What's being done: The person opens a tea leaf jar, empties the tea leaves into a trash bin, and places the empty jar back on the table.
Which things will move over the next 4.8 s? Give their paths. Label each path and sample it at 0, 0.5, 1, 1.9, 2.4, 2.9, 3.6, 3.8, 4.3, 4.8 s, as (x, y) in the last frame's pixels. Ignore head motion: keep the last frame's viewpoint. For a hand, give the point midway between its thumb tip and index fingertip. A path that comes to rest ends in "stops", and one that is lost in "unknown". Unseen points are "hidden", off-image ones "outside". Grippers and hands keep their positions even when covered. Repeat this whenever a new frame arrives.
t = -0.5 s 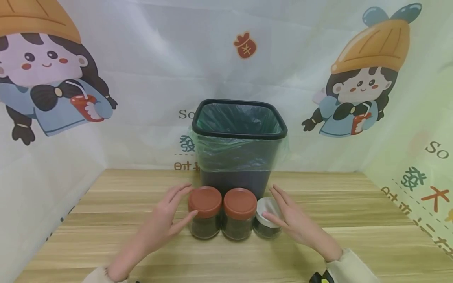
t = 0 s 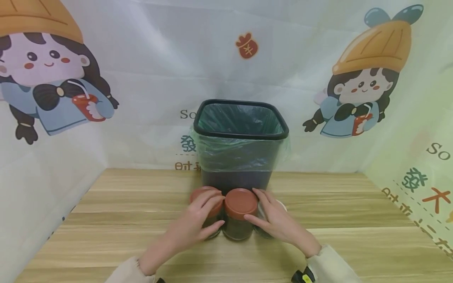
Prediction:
clear jar of tea leaves: (238, 226) (238, 226) (239, 226) (240, 240) (238, 248) (238, 252) (237, 257) (236, 260) stops
reddish-brown jar lid: (241, 203) (241, 203) (241, 203) (242, 218) (241, 224) (241, 226) (240, 231) (239, 233) stops
left hand: (221, 204) (229, 208) (230, 207) (232, 222) (230, 219) (227, 223) (230, 230) (229, 233) stops
right hand: (242, 197) (236, 202) (237, 201) (236, 213) (237, 219) (239, 222) (235, 228) stops

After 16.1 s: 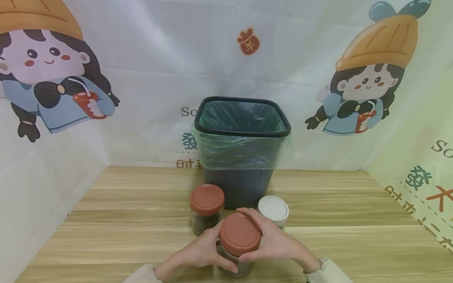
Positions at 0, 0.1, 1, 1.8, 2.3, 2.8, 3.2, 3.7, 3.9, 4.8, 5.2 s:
clear jar of tea leaves: (236, 260) (237, 260) (238, 250) stops
reddish-brown jar lid: (240, 233) (240, 233) (262, 212) (304, 199) (295, 211) stops
right hand: (232, 225) (232, 224) (253, 205) (294, 194) (286, 207) (281, 207) (281, 206) (287, 191) (277, 192) (233, 234) (233, 233)

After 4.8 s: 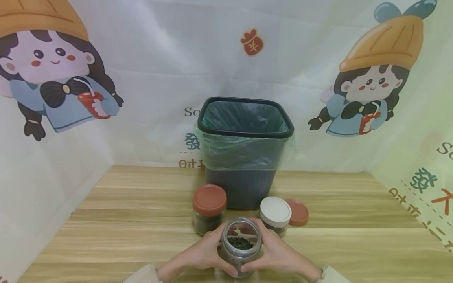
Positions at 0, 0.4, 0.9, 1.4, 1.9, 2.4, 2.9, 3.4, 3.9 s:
clear jar of tea leaves: (241, 249) (240, 248) (246, 237) (245, 229) (240, 225) (237, 210) (212, 183) (174, 143) (173, 110)
left hand: (233, 239) (234, 237) (236, 230) (239, 225) (235, 223) (232, 210) (210, 181) (175, 144) (171, 116)
right hand: (235, 235) (235, 234) (239, 223) (240, 216) (238, 219) (235, 206) (251, 170) (289, 135) (274, 128)

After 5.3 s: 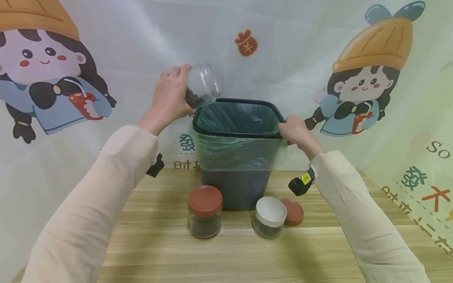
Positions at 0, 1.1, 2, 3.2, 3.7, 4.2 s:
clear jar of tea leaves: (199, 87) (210, 93) (218, 95) stops
left hand: (190, 94) (198, 92) (205, 91) (208, 91) stops

